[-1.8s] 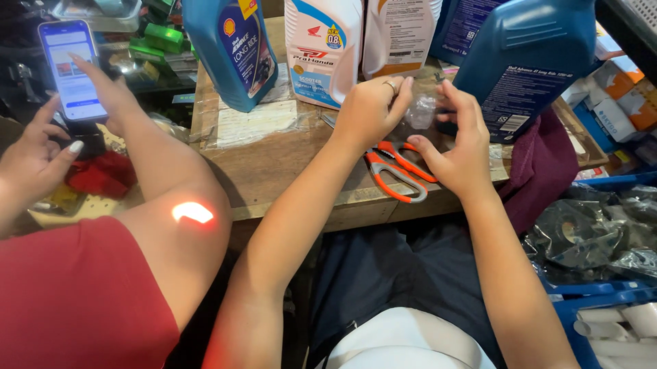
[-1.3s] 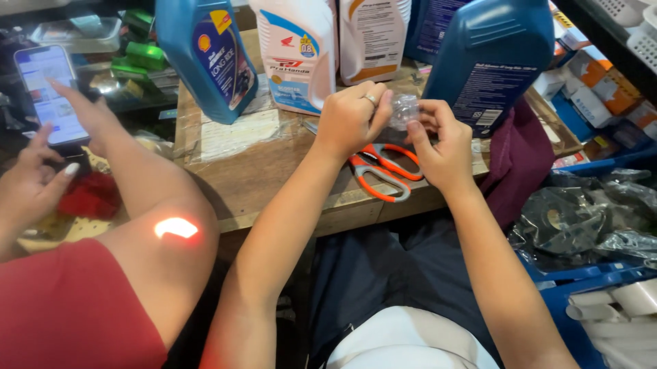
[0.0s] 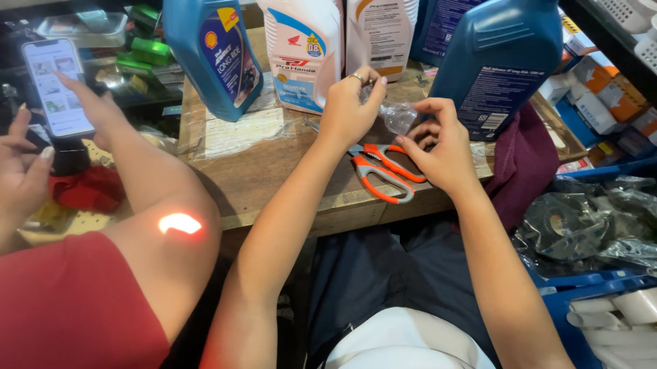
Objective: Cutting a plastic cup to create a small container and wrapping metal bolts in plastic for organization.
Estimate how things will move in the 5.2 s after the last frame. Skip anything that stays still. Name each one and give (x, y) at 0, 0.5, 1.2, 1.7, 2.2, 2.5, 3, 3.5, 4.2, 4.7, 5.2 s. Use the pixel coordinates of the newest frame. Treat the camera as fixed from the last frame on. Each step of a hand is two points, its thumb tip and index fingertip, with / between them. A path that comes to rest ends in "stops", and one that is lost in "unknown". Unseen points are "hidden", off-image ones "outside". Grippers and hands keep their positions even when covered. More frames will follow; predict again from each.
clear plastic cup: (394, 115) (396, 105) (402, 106) (406, 106) (407, 106) (409, 109) (409, 110) (404, 113) (402, 112) (397, 110) (404, 112)
left hand: (382, 82)/(379, 90) (378, 78)/(378, 73) (389, 84)/(388, 66) (391, 85)/(391, 67) (391, 96)/(400, 71) (404, 98)/(403, 89) (408, 105)/(414, 91) (409, 100)/(408, 97) (402, 93)/(401, 92) (378, 86)/(389, 86) (399, 103)/(415, 94)
right hand: (402, 139)/(421, 108) (405, 132)/(424, 113) (411, 128)/(427, 112) (412, 128)/(430, 111) (411, 127)/(431, 110) (405, 136)/(430, 108) stops

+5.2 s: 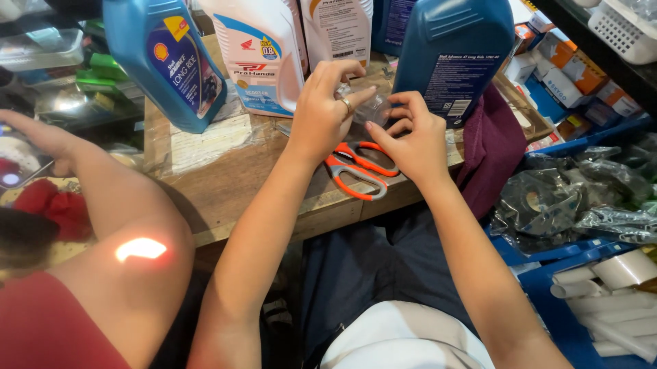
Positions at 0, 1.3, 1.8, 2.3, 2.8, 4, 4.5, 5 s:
left hand: (361, 100)/(375, 89) (367, 116)/(389, 97) (363, 115)/(390, 86) (365, 114)/(389, 97) (363, 109)/(384, 94) (371, 121)/(377, 107) (372, 120)/(378, 106) (378, 115)/(376, 108)
right hand: (371, 130)/(390, 104) (375, 125)/(396, 107) (374, 126)/(393, 108) (372, 127)/(392, 109) (374, 123)/(396, 87) (386, 110)/(386, 97) (388, 112)/(387, 111) (394, 113)/(391, 118)

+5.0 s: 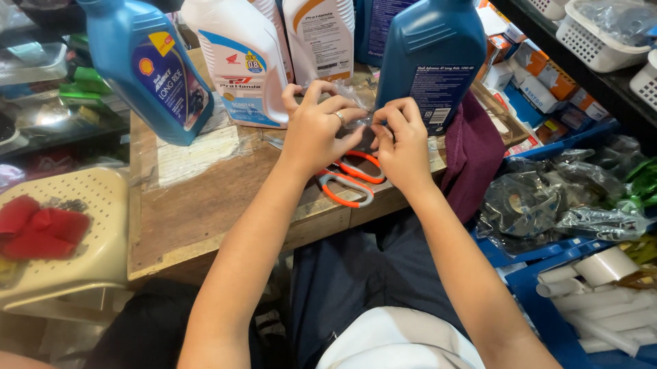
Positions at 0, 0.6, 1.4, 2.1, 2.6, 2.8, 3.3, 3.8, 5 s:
clear plastic cup: (355, 113) (356, 108) (355, 112) (352, 113) (354, 111) (355, 111) (356, 112) (351, 105) (351, 97)
right hand: (379, 119)/(376, 124) (380, 119)/(374, 127) (364, 123)/(375, 104) (364, 121)/(366, 112) (369, 122)/(371, 121) (367, 120)/(376, 111) (362, 127)/(365, 110) (362, 126)/(362, 111) (363, 133)/(361, 112)

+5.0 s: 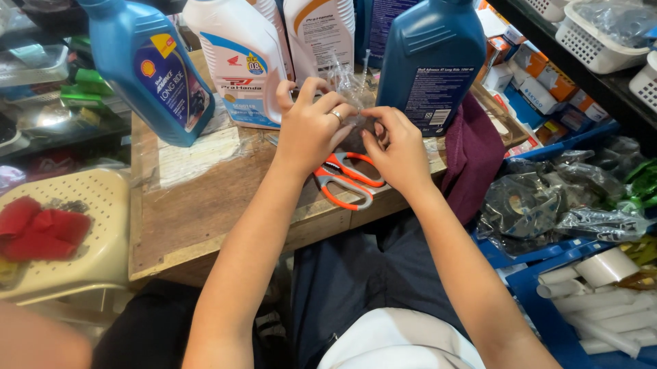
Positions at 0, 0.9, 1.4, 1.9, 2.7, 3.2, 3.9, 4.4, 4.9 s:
clear plastic cup: (351, 98) (349, 99) (352, 101) (354, 104) (358, 103) (359, 102) (347, 83) (353, 88) (350, 110)
left hand: (351, 121)/(350, 112) (354, 121)/(350, 115) (359, 123)/(354, 115) (359, 119)/(357, 116) (365, 120)/(360, 118) (365, 121)/(358, 120) (340, 109)/(353, 91) (346, 109)/(360, 91) (352, 126)/(360, 90)
right hand: (363, 134)/(361, 113) (361, 135)/(359, 116) (363, 125)/(364, 118) (365, 126)/(367, 121) (368, 126)/(369, 125) (380, 123)/(378, 132) (363, 118)/(371, 107) (361, 116)/(362, 115) (367, 114)/(367, 115)

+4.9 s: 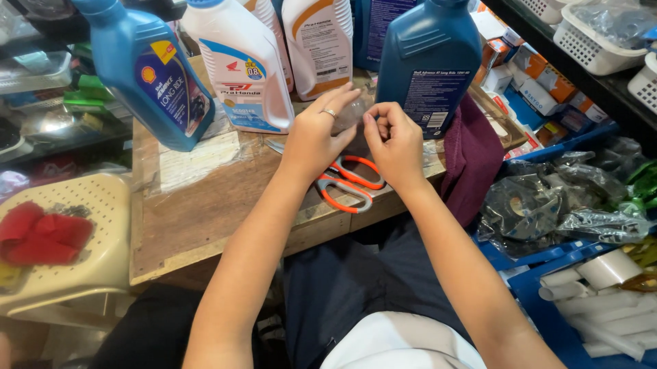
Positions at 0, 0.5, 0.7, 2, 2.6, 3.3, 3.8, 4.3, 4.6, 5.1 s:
clear plastic cup: (350, 113) (353, 116) (349, 119) (345, 141) (334, 124) (338, 121) (350, 136) (348, 132) (351, 126) (348, 121)
left hand: (352, 129)/(359, 93) (357, 132)/(362, 101) (357, 131)/(357, 101) (344, 127)/(334, 116) (319, 95)/(316, 101) (358, 122)/(349, 109) (357, 157)/(352, 133) (339, 148)/(343, 113) (342, 150)/(336, 124) (343, 148)/(331, 126)
right hand: (367, 116)/(367, 117) (370, 117)/(376, 119) (370, 116)/(373, 118) (338, 158)/(341, 103) (337, 155)/(345, 133) (350, 135)/(356, 112) (362, 137)/(363, 116) (340, 145)/(357, 125) (352, 139)/(369, 116) (355, 131)/(367, 104)

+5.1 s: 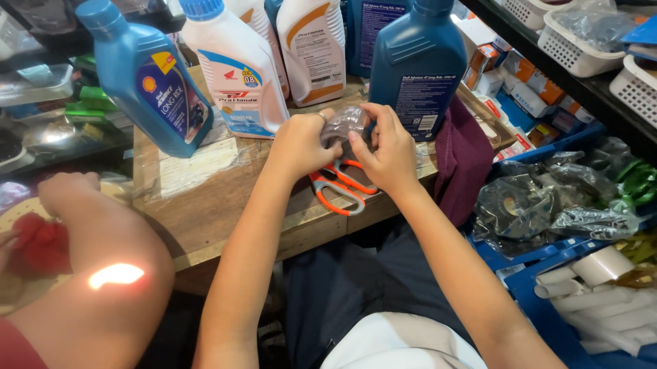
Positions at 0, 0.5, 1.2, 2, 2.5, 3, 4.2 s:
clear plastic cup: (344, 124) (331, 133) (338, 122) (340, 126) (333, 125) (334, 125) (327, 127)
orange and grey scissors: (333, 180) (330, 196) stops
left hand: (339, 150)/(328, 129) (329, 152)/(329, 138) (342, 163)/(330, 83) (336, 141)/(321, 133) (348, 136)/(333, 140) (346, 129)/(333, 127) (343, 118)/(332, 132)
right hand: (351, 133)/(362, 107) (345, 141)/(352, 124) (351, 131)/(359, 95) (349, 141)/(346, 105) (332, 163)/(330, 119) (348, 139)/(338, 118) (343, 135)/(337, 118)

